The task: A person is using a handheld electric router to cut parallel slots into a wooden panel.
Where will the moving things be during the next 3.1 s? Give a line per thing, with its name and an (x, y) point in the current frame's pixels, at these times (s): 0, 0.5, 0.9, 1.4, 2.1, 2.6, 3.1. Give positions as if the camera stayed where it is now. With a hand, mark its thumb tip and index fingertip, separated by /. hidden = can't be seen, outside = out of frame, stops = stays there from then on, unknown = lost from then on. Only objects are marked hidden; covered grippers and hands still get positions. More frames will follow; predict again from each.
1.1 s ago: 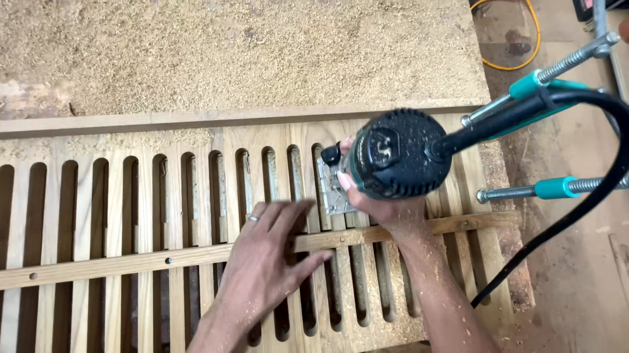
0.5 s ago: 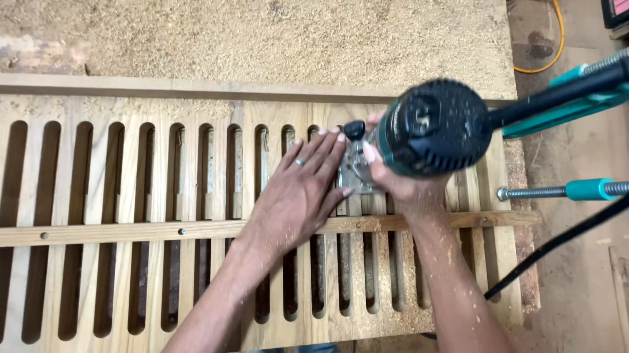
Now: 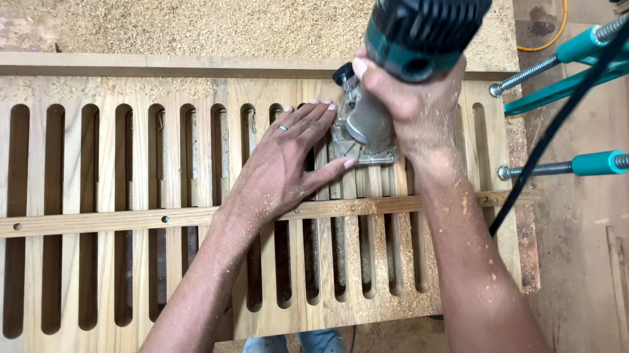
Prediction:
black and teal handheld router: (398, 64) (380, 44) (357, 27) (360, 60) (377, 129) stops
left hand: (356, 163)/(334, 107) (353, 138)/(341, 112) (330, 135)/(323, 119) (324, 175)/(309, 120) (322, 191)/(312, 129) (323, 190)/(310, 129) (321, 184)/(306, 123)
right hand: (357, 62)/(373, 43) (349, 14)/(361, 21) (321, 20)/(332, 13) (319, 53)/(337, 37) (335, 135)/(354, 83) (333, 138)/(356, 83) (331, 132)/(355, 81)

